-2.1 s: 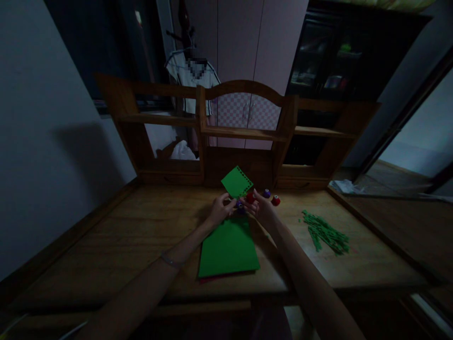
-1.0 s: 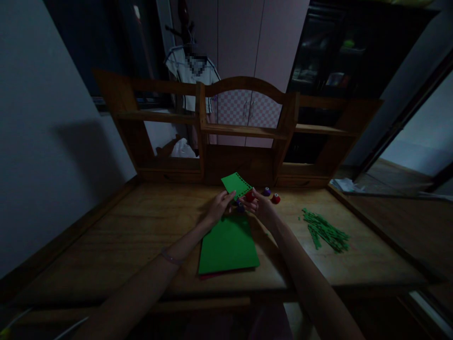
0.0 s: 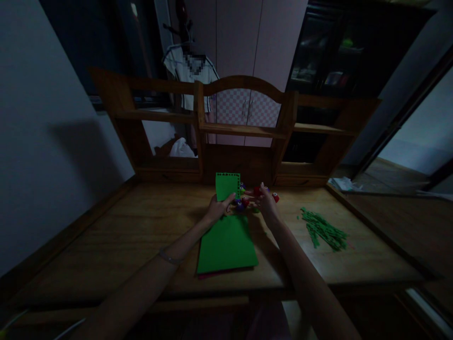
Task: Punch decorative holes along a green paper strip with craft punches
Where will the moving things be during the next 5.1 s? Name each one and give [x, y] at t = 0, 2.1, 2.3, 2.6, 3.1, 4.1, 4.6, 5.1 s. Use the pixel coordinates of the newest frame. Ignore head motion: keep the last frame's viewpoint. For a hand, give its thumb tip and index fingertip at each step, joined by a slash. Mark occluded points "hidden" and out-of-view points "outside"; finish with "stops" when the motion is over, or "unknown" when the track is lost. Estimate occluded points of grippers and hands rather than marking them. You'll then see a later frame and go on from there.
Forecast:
green paper strip with punched edge: hidden [230, 189] [229, 188] [225, 185] [226, 184] [226, 183] [219, 184] [222, 184]
green craft punch: [256, 209] [256, 209] [256, 209] [256, 209] [256, 209] [259, 203] [261, 200] [258, 197]
right hand: [261, 185]/[254, 189] [256, 186]/[250, 194] [257, 186]/[251, 195] [261, 187]/[257, 189] [260, 191]/[261, 190] [252, 200]/[255, 198] [254, 202]/[257, 201] unknown

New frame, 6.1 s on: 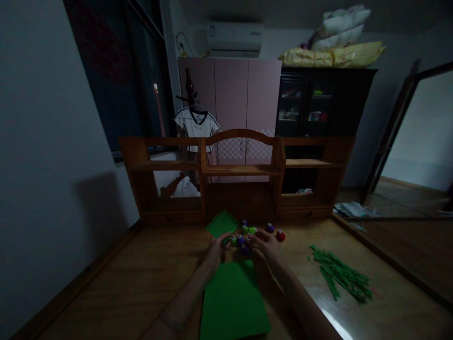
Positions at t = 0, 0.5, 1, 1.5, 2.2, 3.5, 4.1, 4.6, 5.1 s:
green paper strip with punched edge: [222, 225] [229, 226] [228, 226] [233, 228] [234, 228] hidden hidden [238, 234] [238, 234]
left hand: [230, 233]/[229, 237] [237, 233]/[236, 235] [236, 233]/[234, 242] [239, 236]/[238, 241] [239, 237]/[238, 244] unknown
right hand: [252, 235]/[250, 233] [247, 241]/[247, 234] [248, 241]/[250, 233] [247, 242]/[250, 232] [247, 242]/[250, 233] [247, 240]/[247, 235] [247, 241]/[245, 238] [247, 242]/[246, 241] [246, 241]/[245, 245]

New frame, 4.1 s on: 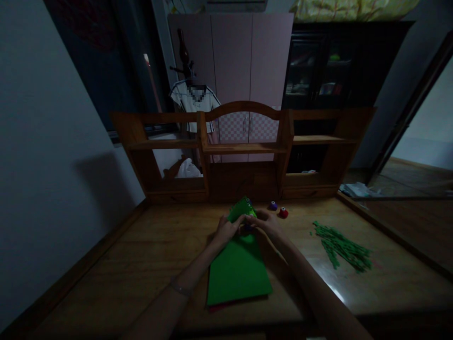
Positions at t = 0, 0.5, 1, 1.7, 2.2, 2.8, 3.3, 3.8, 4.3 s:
right hand: [250, 217]/[249, 215] [251, 218]/[249, 218] [249, 217]/[249, 221] [251, 216]/[253, 220] [250, 217]/[251, 220] [250, 217]/[248, 217] [248, 220]/[247, 220] [258, 209]/[254, 215] [262, 205]/[258, 215]

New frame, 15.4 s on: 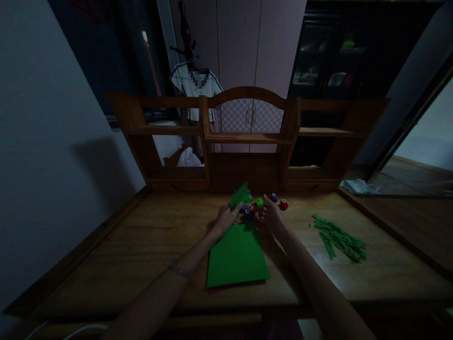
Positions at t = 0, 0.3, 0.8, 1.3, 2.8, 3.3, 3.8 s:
green paper strip with punched edge: [240, 195] [239, 196] [236, 193] [235, 192] [231, 191] stops
left hand: [242, 204]/[243, 205] [242, 205]/[243, 207] [238, 202]/[238, 208] stops
right hand: [265, 196]/[256, 205] [264, 196]/[261, 206] [267, 195]/[269, 207] stops

